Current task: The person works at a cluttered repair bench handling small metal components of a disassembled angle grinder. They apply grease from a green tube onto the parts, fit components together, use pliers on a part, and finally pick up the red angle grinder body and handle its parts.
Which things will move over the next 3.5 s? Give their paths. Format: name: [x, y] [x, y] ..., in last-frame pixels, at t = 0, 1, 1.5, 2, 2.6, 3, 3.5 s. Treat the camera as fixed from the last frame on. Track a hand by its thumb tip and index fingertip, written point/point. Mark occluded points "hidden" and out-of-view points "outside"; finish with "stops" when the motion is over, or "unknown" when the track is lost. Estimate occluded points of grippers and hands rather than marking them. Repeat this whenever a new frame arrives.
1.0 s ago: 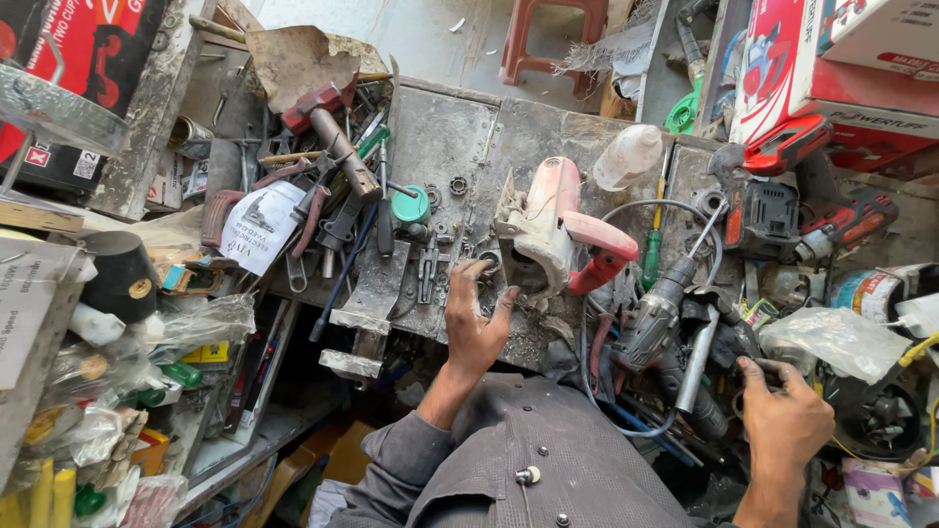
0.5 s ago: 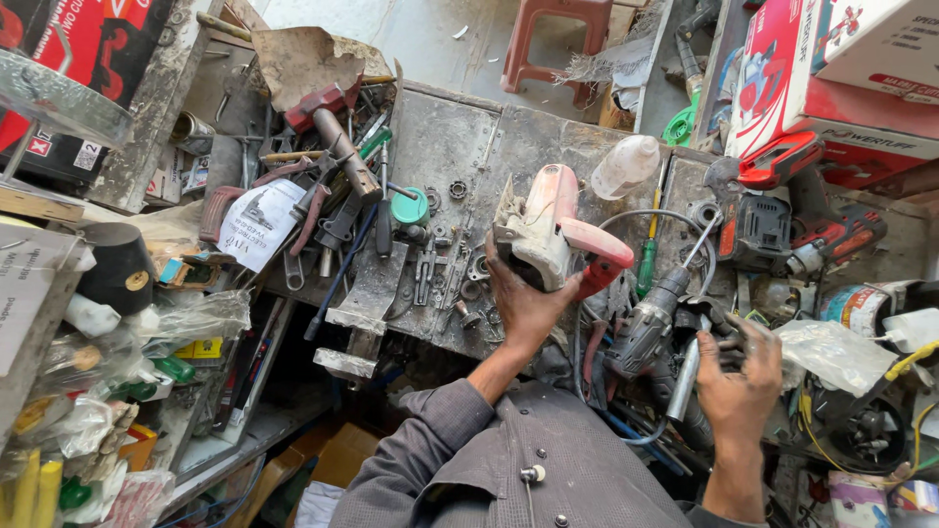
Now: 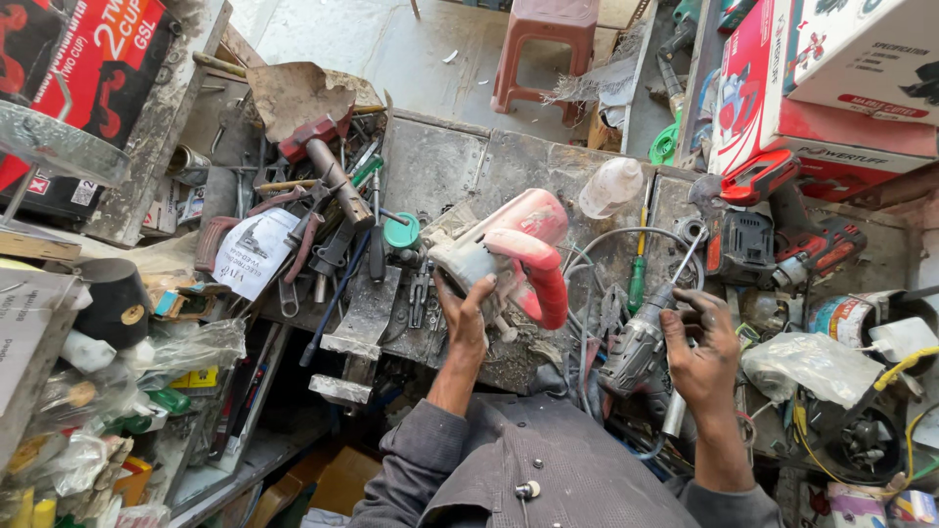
red and pink power tool body: [506, 257] [541, 266] stops
left hand: [491, 280]/[456, 249] [457, 249]/[484, 233] [519, 258]/[486, 210] [574, 297]/[506, 191] [575, 296]/[509, 197] [579, 300]/[510, 202] [590, 290]/[515, 182]
right hand: [664, 313]/[677, 294] [545, 261]/[593, 198] [562, 284]/[577, 202] [616, 267]/[603, 223] [691, 335]/[706, 318] [683, 370]/[715, 353] [616, 258]/[655, 226]

